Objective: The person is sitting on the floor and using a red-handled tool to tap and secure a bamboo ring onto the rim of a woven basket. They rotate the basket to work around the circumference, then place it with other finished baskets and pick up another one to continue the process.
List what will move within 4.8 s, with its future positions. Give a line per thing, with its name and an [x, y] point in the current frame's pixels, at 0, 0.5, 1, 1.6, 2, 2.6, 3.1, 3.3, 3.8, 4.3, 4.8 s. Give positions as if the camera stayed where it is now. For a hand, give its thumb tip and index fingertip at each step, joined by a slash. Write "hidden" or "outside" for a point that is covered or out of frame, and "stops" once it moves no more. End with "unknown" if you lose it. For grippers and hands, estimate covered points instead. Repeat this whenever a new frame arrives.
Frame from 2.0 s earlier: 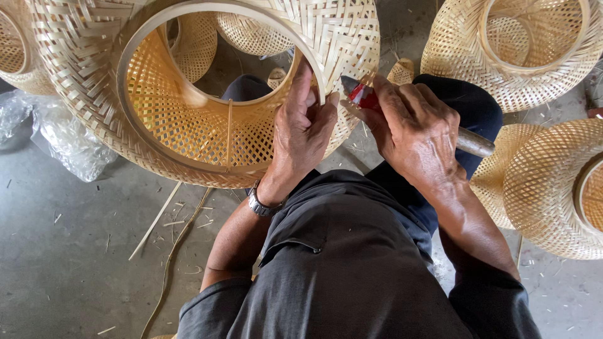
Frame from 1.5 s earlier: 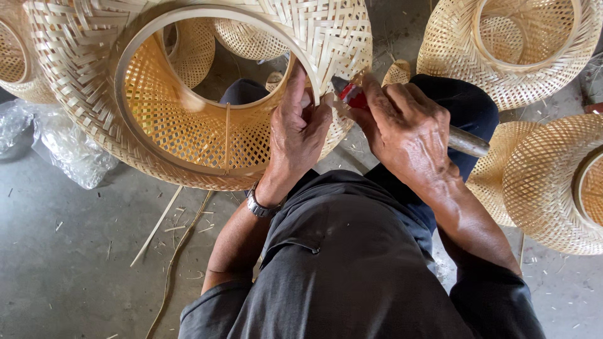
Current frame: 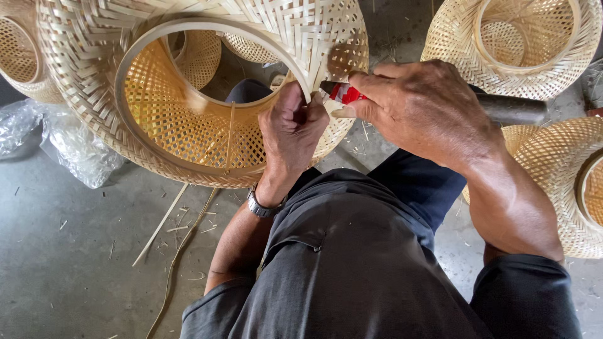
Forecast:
round woven bamboo basket: [203, 75] [202, 76] [204, 78] [205, 77] [213, 75] [216, 71] [221, 71] [224, 70] [224, 68] [220, 69] [229, 75]
knife tool with red wrap: [424, 101] [418, 113] [390, 129] [383, 129] [397, 123] [392, 97] [395, 91] [392, 94] [386, 92] [418, 74] [395, 103]
left hand: [319, 98]/[315, 91] [313, 99]/[313, 97] [305, 107]/[308, 85] [306, 105]/[307, 85] [305, 108]/[297, 78] [313, 111]/[309, 85] [319, 115]/[313, 86] [315, 115]/[313, 80] [317, 112]/[312, 81] [312, 109]/[308, 92] [305, 113]/[304, 104]
right hand: [351, 114]/[357, 84] [353, 119]/[370, 95] [334, 128]/[344, 88] [342, 123]/[355, 92] [352, 126]/[370, 81] [362, 93]/[323, 86] [363, 102]/[334, 92] [367, 101]/[331, 95] [349, 102]/[329, 95] [377, 65]/[397, 23] [353, 102]/[369, 44]

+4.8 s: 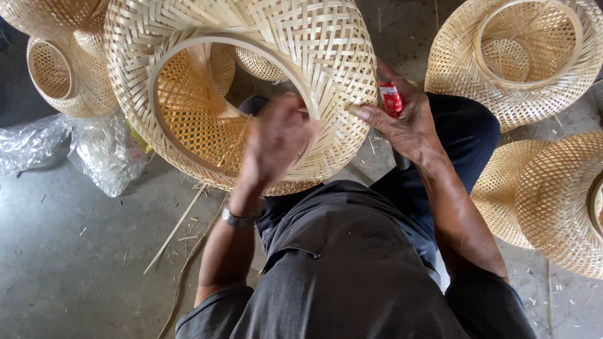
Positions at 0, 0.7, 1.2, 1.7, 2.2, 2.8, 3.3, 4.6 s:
round woven bamboo basket: [240, 85] [231, 56] [204, 71] [205, 76] [201, 80] [207, 81] [207, 80] [226, 89]
knife tool with red wrap: [396, 113] [396, 114] [376, 113] [373, 113] [375, 108] [388, 108] [389, 103] [396, 103]
left hand: [310, 121]/[309, 112] [274, 47]/[273, 14] [279, 55]/[282, 38] [275, 63]/[279, 45] [270, 78]/[273, 51] [285, 83]/[286, 62] [280, 83]/[280, 66] [300, 109]/[296, 77]
right hand: [355, 112]/[371, 58] [375, 103]/[389, 61] [329, 109]/[329, 55] [340, 88]/[332, 80] [352, 97]/[362, 52] [325, 111]/[310, 63] [341, 90]/[323, 62] [346, 97]/[335, 51]

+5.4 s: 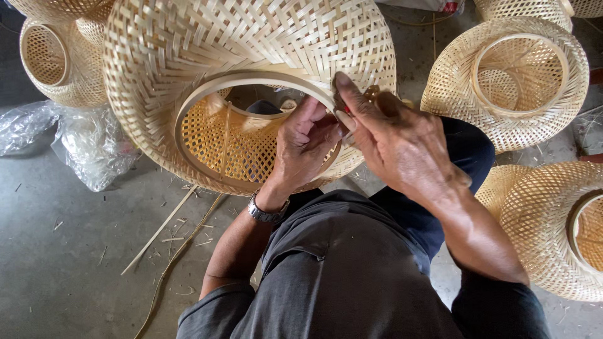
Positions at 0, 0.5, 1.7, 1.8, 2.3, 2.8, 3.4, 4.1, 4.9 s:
round woven bamboo basket: [250, 87] [233, 89] [224, 90] [222, 88] [233, 92] [245, 97] [253, 100] [243, 101] [252, 102]
knife tool with red wrap: [396, 141] [415, 121] [371, 135] [387, 124] [388, 112] [377, 152] [373, 163] [384, 183] [374, 194]
left hand: [341, 129]/[329, 77] [327, 118]/[311, 76] [326, 116]/[315, 80] [329, 115]/[314, 86] [295, 114]/[295, 95] [287, 113]/[291, 100] [293, 116]/[300, 104] [312, 120]/[313, 117] [330, 139]/[329, 135]
right hand: [350, 119]/[343, 82] [395, 81]/[396, 46] [339, 101]/[328, 68] [359, 86]/[353, 54] [368, 98]/[379, 68] [353, 139]/[377, 100] [350, 152]/[376, 118] [359, 167]/[364, 138] [355, 183]/[353, 167]

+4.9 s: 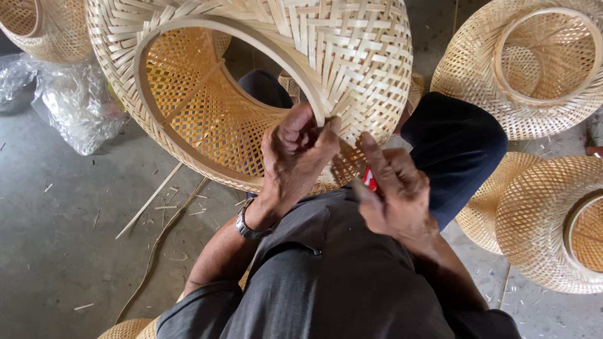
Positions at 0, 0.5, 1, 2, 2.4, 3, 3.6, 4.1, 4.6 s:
round woven bamboo basket: [247, 73] [255, 65] [260, 63] [266, 64] [265, 64] [254, 65] [263, 70] [259, 31] [233, 9]
knife tool with red wrap: [379, 186] [435, 141] [441, 147] [461, 142] [474, 139] [437, 136] [404, 136] [416, 118] [415, 138]
left hand: [335, 123]/[334, 118] [354, 109]/[353, 103] [358, 108]/[356, 105] [358, 110]/[362, 102] [356, 109]/[356, 108] [332, 94]/[331, 103] [220, 16]/[258, 8] outside outside
right hand: [358, 173]/[359, 156] [395, 132]/[397, 101] [384, 134]/[399, 97] [388, 141]/[391, 103] [394, 141]/[389, 102] [395, 123]/[428, 83] [370, 126]/[403, 72] [412, 82]/[393, 73] [407, 115]/[411, 78]

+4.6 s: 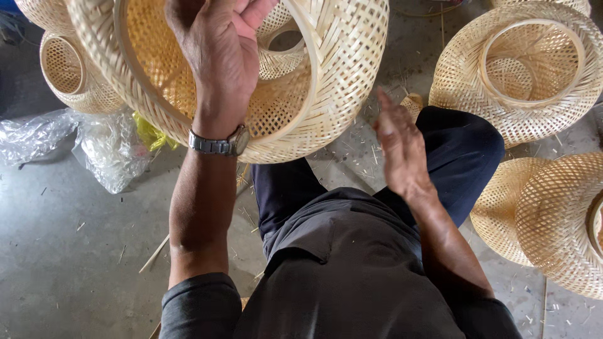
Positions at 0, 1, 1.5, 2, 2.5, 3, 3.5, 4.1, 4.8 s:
round woven bamboo basket: [228, 47] [196, 46] [195, 51] [211, 52] [198, 56] [191, 56] [200, 64] [217, 70] [216, 71]
knife tool with red wrap: [400, 141] [372, 128] [412, 127] [385, 130] [384, 131] [374, 130] [394, 116] [365, 128] [355, 144]
left hand: outside outside outside outside [228, 13]/outside [241, 23]/[232, 4] [246, 43]/[240, 21] [279, 74]/[273, 52] [272, 65]/[269, 35]
right hand: [389, 120]/[391, 90] [345, 108]/[363, 65] [403, 101]/[411, 68] [358, 124]/[384, 71] [336, 118]/[370, 59] [333, 126]/[369, 60] [357, 96]/[385, 53] [323, 121]/[352, 57] [323, 134]/[336, 95]

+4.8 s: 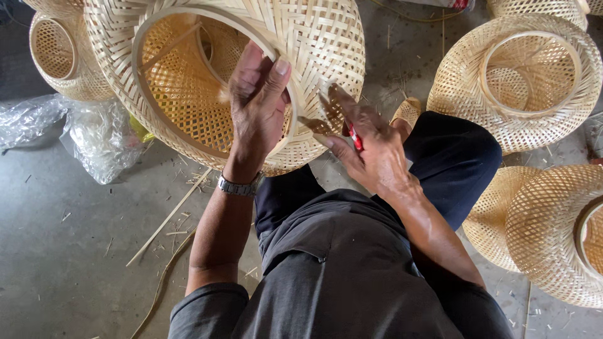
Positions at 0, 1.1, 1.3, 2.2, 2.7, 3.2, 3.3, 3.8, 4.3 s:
round woven bamboo basket: [224, 66] [221, 68] [225, 65] [237, 62] [220, 63] [216, 64] [217, 63] [218, 63] [234, 64]
knife tool with red wrap: [361, 148] [358, 143] [369, 145] [404, 144] [351, 173] [348, 172] [350, 169] [348, 170] [416, 113]
left hand: [282, 63]/[281, 32] [272, 74]/[264, 40] [280, 78]/[277, 45] [311, 86]/[289, 50] [304, 86]/[277, 51] [304, 89]/[275, 59] [305, 91]/[275, 62] [305, 92]/[276, 61] [312, 107]/[292, 68]
right hand: [328, 136]/[344, 97] [319, 142]/[322, 101] [333, 132]/[339, 100] [350, 139]/[376, 88] [320, 179]/[339, 108] [316, 177]/[340, 99] [319, 171]/[345, 95] [322, 176]/[342, 96] [368, 104]/[402, 50]

